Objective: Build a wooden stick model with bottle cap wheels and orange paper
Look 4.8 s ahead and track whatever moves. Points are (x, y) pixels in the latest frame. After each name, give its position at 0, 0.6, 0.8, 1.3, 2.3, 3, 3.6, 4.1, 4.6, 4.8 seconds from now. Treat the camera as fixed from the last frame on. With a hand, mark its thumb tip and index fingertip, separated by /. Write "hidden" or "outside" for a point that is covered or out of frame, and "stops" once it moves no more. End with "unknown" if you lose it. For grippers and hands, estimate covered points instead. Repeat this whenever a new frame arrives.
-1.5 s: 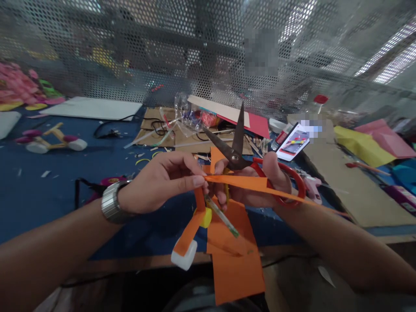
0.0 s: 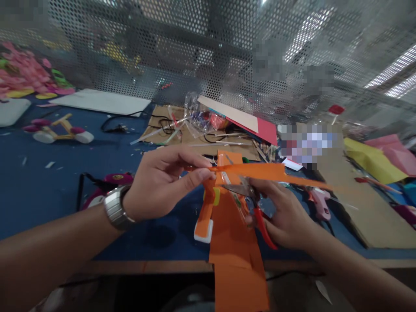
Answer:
scissors with red and yellow handles: (250, 194) (238, 195) (237, 195) (237, 196) (236, 197) (238, 197) (243, 176) (253, 178) (248, 168) (244, 167)
stick model with bottle cap wheels and orange paper: (208, 204) (210, 213) (210, 212) (212, 213) (212, 213) (212, 213) (210, 205) (211, 205) (206, 203) (206, 203)
long tapered orange paper strip: (266, 172) (286, 213) (290, 219) (292, 222) (294, 231) (261, 249) hidden hidden hidden hidden
left hand: (221, 172)/(208, 171) (220, 193)/(220, 191) (221, 197)/(217, 195) (222, 199)/(219, 195) (224, 199)/(223, 194) (223, 200)/(223, 193) (217, 181)/(216, 178) (219, 177)/(216, 175) (218, 184)/(218, 186) (216, 184)/(217, 187)
right hand: (242, 215)/(242, 190) (231, 217)/(230, 187) (232, 211)/(229, 188) (232, 210)/(229, 189) (237, 204)/(229, 189) (244, 200)/(229, 187) (239, 186)/(237, 168) (247, 190)/(242, 169) (228, 196)/(239, 170) (220, 198)/(234, 169)

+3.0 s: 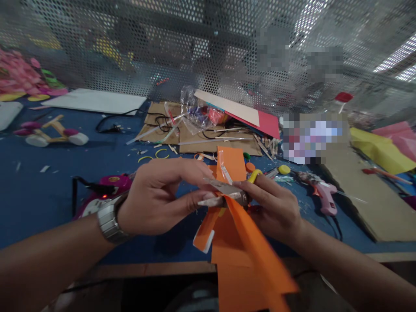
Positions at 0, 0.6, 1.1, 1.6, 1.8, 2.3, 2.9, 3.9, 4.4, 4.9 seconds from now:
scissors with red and yellow handles: (239, 195) (244, 173) (254, 175) (249, 165) (244, 164) (245, 164) (241, 167) (245, 171) (253, 169) (250, 170)
stick model with bottle cap wheels and orange paper: (211, 217) (209, 207) (210, 207) (205, 203) (205, 204) (204, 206) (205, 206) (208, 191) stops
left hand: (222, 202)/(222, 195) (216, 180)/(215, 178) (218, 177)/(214, 175) (218, 183)/(217, 185) (215, 183)/(216, 187) (213, 184)/(216, 187) (214, 185)/(216, 185) (214, 187)/(213, 185) (217, 193)/(220, 196) (218, 197)/(221, 196)
right hand: (246, 198)/(229, 186) (240, 183)/(237, 165) (248, 188)/(243, 166) (228, 196)/(240, 167) (219, 198)/(234, 166) (219, 194)/(234, 166) (220, 195)/(233, 167) (225, 200)/(235, 175) (228, 204)/(238, 171) (231, 207)/(234, 172)

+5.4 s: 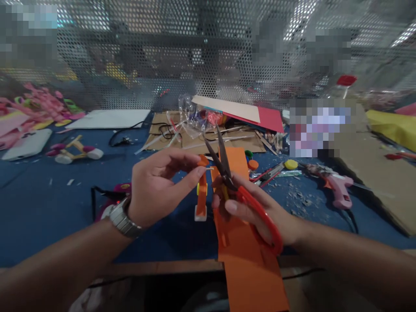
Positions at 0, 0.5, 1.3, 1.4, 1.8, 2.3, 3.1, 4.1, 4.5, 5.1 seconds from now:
scissors with red and yellow handles: (231, 184) (224, 188) (222, 190) (222, 190) (222, 190) (222, 190) (249, 164) (242, 196) (240, 199) (240, 199)
stick model with bottle cap wheels and orange paper: (202, 189) (198, 190) (196, 193) (196, 193) (195, 193) (195, 193) (196, 197) (204, 223) (206, 225) (199, 197)
left hand: (202, 167)/(200, 164) (201, 168)/(199, 163) (200, 170)/(199, 165) (200, 170)/(199, 165) (200, 170)/(200, 165) (199, 168)/(199, 165) (206, 176)/(203, 156) (214, 245)/(233, 156) (213, 247)/(237, 160) (214, 184)/(215, 163)
right hand: (223, 209)/(216, 192) (220, 215)/(213, 204) (215, 211)/(214, 202) (215, 210)/(214, 201) (214, 210)/(214, 201) (208, 213)/(212, 200) (238, 171)/(240, 155) (239, 181)/(235, 180) (211, 174)/(220, 189) (265, 127)/(267, 145)

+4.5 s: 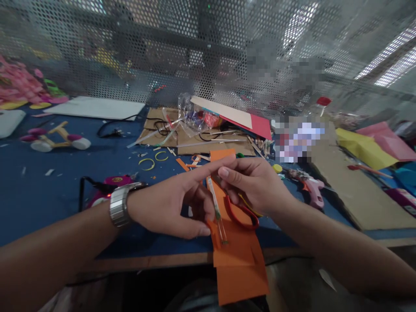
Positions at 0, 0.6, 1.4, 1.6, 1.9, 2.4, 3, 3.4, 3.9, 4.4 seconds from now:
stick model with bottle cap wheels and orange paper: (204, 217) (197, 191) (197, 185) (197, 187) (205, 195) (207, 202) (209, 206) stops
left hand: (210, 237)/(235, 159) (212, 180)/(214, 161) (208, 176)/(211, 161) (200, 174)/(206, 158) (207, 178)/(210, 167) (211, 188)/(217, 178) (213, 189)/(214, 188) (215, 188)/(216, 187) (212, 189)/(215, 188) (212, 190)/(216, 189)
right hand: (213, 169)/(218, 184) (260, 132)/(260, 149) (221, 167)/(229, 164) (221, 168)/(230, 167) (219, 175)/(217, 172) (217, 191)/(219, 180) (217, 190)/(213, 180) (215, 189)/(216, 184) (215, 188)/(216, 185) (215, 190)/(220, 187)

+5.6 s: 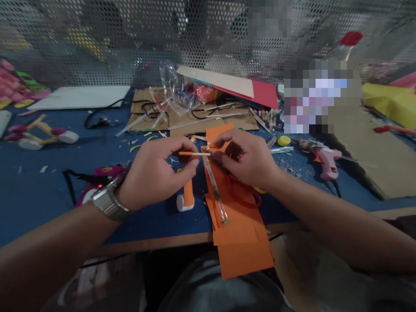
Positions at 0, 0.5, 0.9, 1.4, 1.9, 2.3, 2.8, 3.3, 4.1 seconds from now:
stick model with bottle cap wheels and orange paper: (188, 180) (187, 179) (192, 184) (190, 185) (194, 188) (195, 190) (196, 192) stops
short orange paper strip: (209, 206) (204, 211) (214, 163) (215, 161) (217, 155) (223, 162) (220, 148) stops
left hand: (196, 161)/(198, 160) (193, 157)/(194, 155) (197, 164)/(200, 161) (203, 165)/(204, 165) (202, 168)/(205, 167) (208, 172)/(208, 170) (209, 174)/(211, 172) (209, 174)/(209, 176) (209, 174)/(205, 177)
right hand: (216, 155)/(210, 149) (212, 195)/(207, 202) (225, 165)/(234, 175) (224, 149)/(211, 150) (215, 156)/(209, 141) (214, 154)/(215, 140) (209, 164)/(213, 128) (210, 162)/(217, 128) (215, 153)/(217, 127)

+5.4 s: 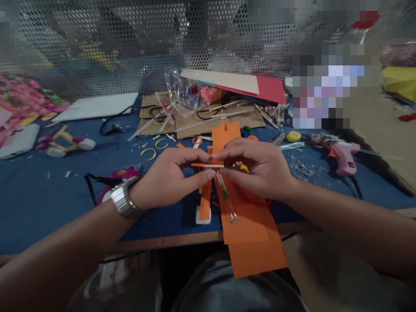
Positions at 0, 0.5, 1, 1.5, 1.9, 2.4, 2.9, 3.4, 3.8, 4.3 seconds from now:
short orange paper strip: (221, 144) (222, 141) (220, 143) (226, 139) (224, 141) (218, 160) (222, 140) (243, 152) (248, 160) (251, 164)
right hand: (219, 171)/(210, 163) (216, 169)/(215, 166) (215, 168)/(218, 168) (213, 170)/(219, 159) (214, 172)/(220, 158) (216, 168)/(213, 160) (208, 186)/(224, 163) (212, 170)/(216, 167) (215, 168)/(217, 169) (218, 168)/(213, 168)

